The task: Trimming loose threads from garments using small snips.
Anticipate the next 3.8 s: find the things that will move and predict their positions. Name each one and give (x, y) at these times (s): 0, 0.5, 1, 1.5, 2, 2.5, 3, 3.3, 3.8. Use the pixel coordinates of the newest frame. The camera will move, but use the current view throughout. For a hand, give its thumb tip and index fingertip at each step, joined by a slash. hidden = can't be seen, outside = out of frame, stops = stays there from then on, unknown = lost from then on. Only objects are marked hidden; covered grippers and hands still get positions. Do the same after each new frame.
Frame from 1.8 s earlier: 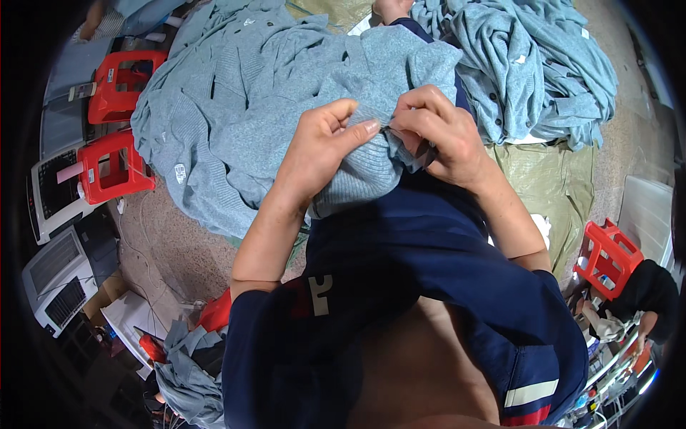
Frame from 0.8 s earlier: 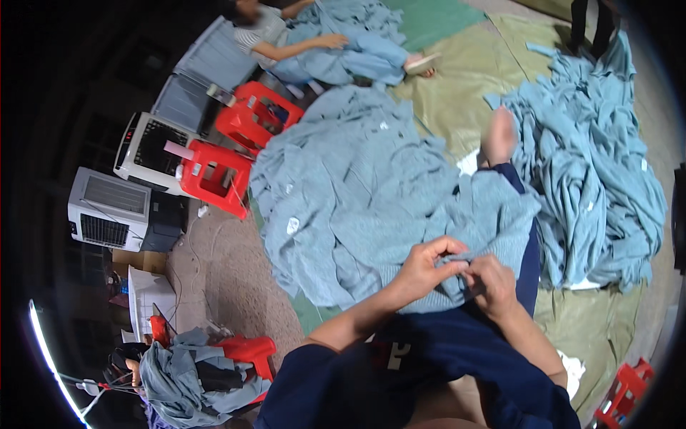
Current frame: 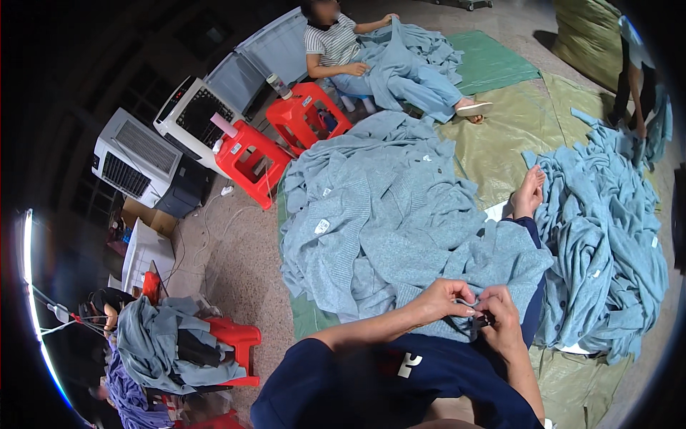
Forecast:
small dark thread snips: (486, 319) (482, 316) (503, 309) (495, 326) (582, 318) (448, 273) (460, 259) (442, 324) hidden
light blue knit cardigan: (488, 268) (492, 270) (494, 278) (493, 283) (462, 273) (462, 273) (453, 265) (461, 263) (463, 257)
left hand: (470, 312)/(472, 303) (472, 311)/(476, 299) (472, 323)/(477, 306) (472, 283)/(481, 284) (397, 233)/(402, 220) (408, 254)/(410, 249) (404, 239)/(409, 237) (431, 261)/(435, 256) (445, 289)/(444, 276)
right hand: (480, 315)/(482, 305) (479, 318)/(483, 308) (481, 315)/(481, 315) (493, 320)/(494, 309) (563, 310)/(564, 309) (458, 274)/(456, 264) (459, 263)/(458, 252) (449, 300)/(446, 293) (451, 285)/(452, 274)

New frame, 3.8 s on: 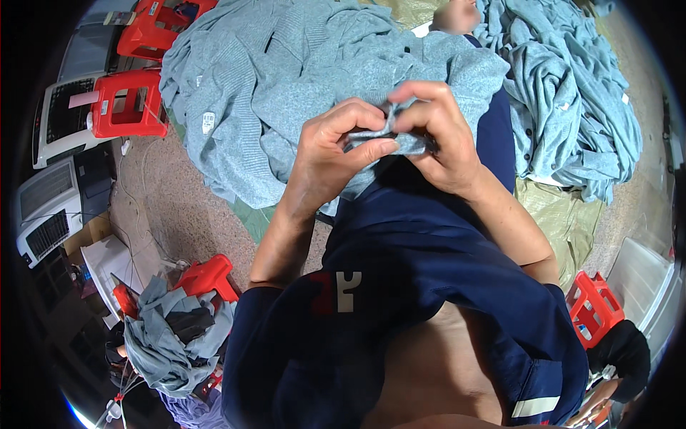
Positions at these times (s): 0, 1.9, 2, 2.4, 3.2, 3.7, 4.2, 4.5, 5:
small dark thread snips: hidden hidden hidden hidden (548, 151) (547, 154) (532, 150) (521, 147) (496, 141)
light blue knit cardigan: (413, 91) (593, 91) (628, 160) stops
light blue buttoned cardigan: hidden (301, 127) (293, 138) (337, 123) (382, 145) (383, 146) (399, 140) (406, 141) (422, 142)
left hand: (392, 143)/(385, 125) (351, 133)/(347, 126) (344, 146)/(333, 140) (379, 175)/(373, 144) (365, 162)/(364, 139) (372, 152)/(370, 135) (447, 125)/(446, 105) (462, 133)/(458, 125) (474, 128)/(477, 132)
right hand: (400, 136)/(399, 120) (627, 88)/(625, 80) (551, 73)/(547, 59) (391, 111)/(379, 105) (545, 142)/(538, 136) (542, 143)/(538, 138) (516, 150)/(512, 142) (527, 153)/(531, 137) (496, 149)/(506, 141)

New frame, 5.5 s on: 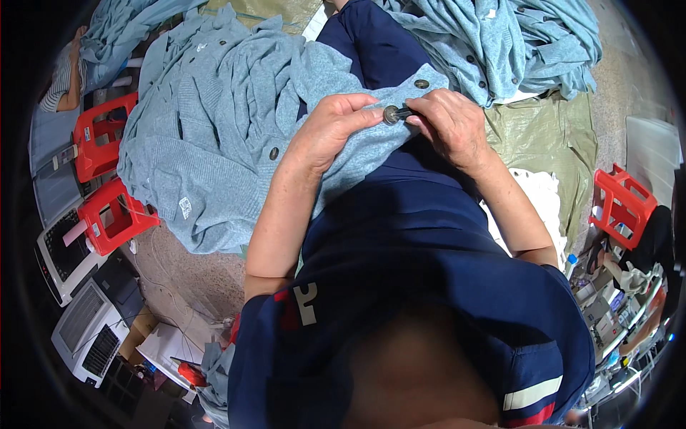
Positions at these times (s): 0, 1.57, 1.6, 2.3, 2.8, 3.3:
light blue buttoned cardigan: (327, 156) (312, 141) (313, 139) (346, 103) (346, 93) (348, 98)
olive green tarp: (541, 137) (541, 137) (541, 137) (505, 146) (480, 144) (477, 141)
left hand: (382, 113)/(390, 116) (373, 109)/(383, 100) (369, 110)/(378, 101) (359, 121)/(368, 115) (355, 120)/(362, 117) (349, 128)/(356, 125)
right hand: (408, 119)/(414, 103) (412, 100)/(417, 85) (410, 98)/(415, 84) (452, 160)/(447, 159) (426, 171)/(419, 166) (437, 158)/(436, 158)

